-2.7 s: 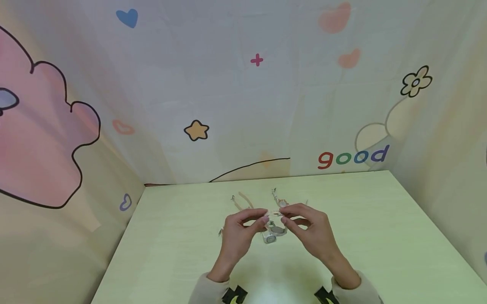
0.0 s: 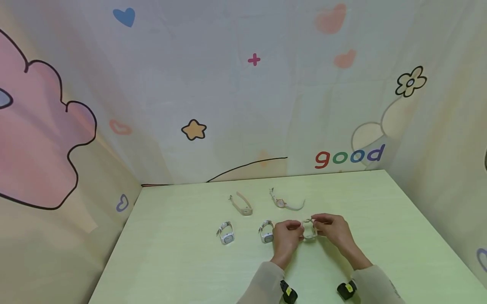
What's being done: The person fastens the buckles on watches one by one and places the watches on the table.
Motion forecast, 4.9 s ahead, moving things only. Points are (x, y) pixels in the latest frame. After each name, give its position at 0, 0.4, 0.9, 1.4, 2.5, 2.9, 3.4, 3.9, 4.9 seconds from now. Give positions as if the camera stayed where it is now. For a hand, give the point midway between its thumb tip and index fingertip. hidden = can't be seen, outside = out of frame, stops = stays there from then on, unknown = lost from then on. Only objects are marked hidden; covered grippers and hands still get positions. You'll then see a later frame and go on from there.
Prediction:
left hand: (302, 221) (301, 221) (301, 219) (296, 211) (257, 200) (243, 198) (234, 196) (233, 199) (240, 203)
right hand: (311, 214) (311, 216) (313, 215) (311, 208) (289, 195) (277, 191) (267, 189) (261, 192) (254, 201)

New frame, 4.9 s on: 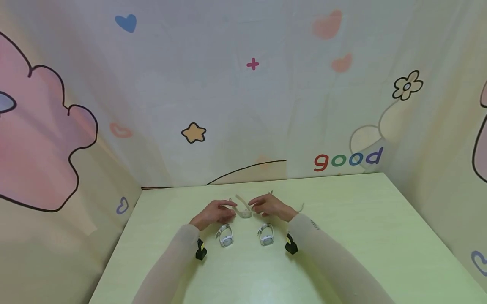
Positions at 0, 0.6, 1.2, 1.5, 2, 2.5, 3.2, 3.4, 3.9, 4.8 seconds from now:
pale pink-strap watch: (243, 211) (244, 212) (244, 215) (243, 217) (242, 213) (244, 210) (247, 206) (248, 203) (255, 205) (265, 209)
left hand: (239, 206) (238, 207) (235, 209) (234, 209) (233, 204) (234, 201) (235, 191) (235, 188) (241, 188) (250, 189)
right hand: (254, 203) (253, 205) (255, 207) (255, 208) (255, 204) (255, 194) (260, 184) (262, 182) (270, 183) (281, 186)

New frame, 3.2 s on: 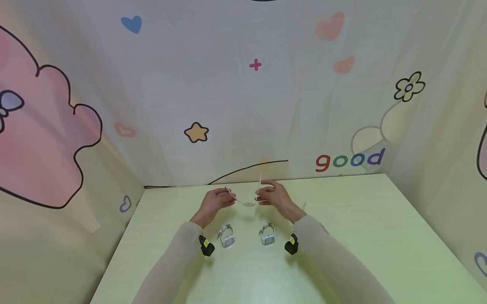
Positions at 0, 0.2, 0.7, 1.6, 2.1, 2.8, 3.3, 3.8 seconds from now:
pale pink-strap watch: (249, 203) (250, 201) (258, 202) (267, 208) (271, 213) (272, 219) stops
left hand: (236, 191) (237, 188) (242, 188) (252, 189) (256, 192) (258, 196) (259, 198) (261, 199)
right hand: (261, 184) (263, 181) (272, 182) (282, 186) (285, 189) (286, 195) (281, 200) (278, 205)

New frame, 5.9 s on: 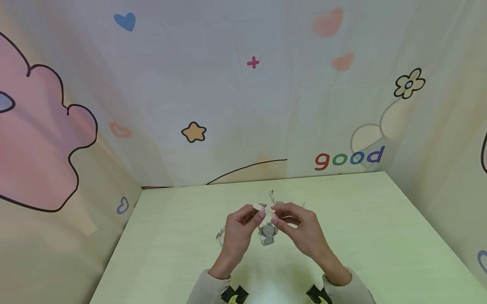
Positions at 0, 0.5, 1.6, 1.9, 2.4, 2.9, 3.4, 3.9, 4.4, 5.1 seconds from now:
pale pink-strap watch: (268, 225) (266, 222) (268, 221) (269, 222) (268, 221) (263, 221) (266, 218) (269, 215) stops

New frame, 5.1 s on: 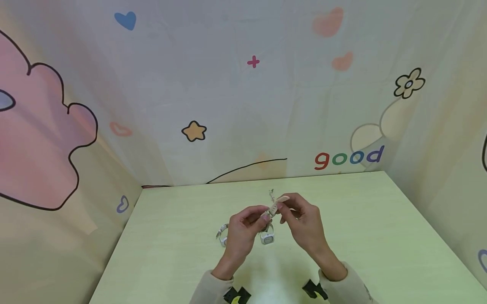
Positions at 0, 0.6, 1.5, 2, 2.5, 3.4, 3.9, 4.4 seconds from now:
right hand: (277, 201) (276, 203) (270, 209) (270, 213) (272, 211) (273, 214) (275, 213) (274, 205)

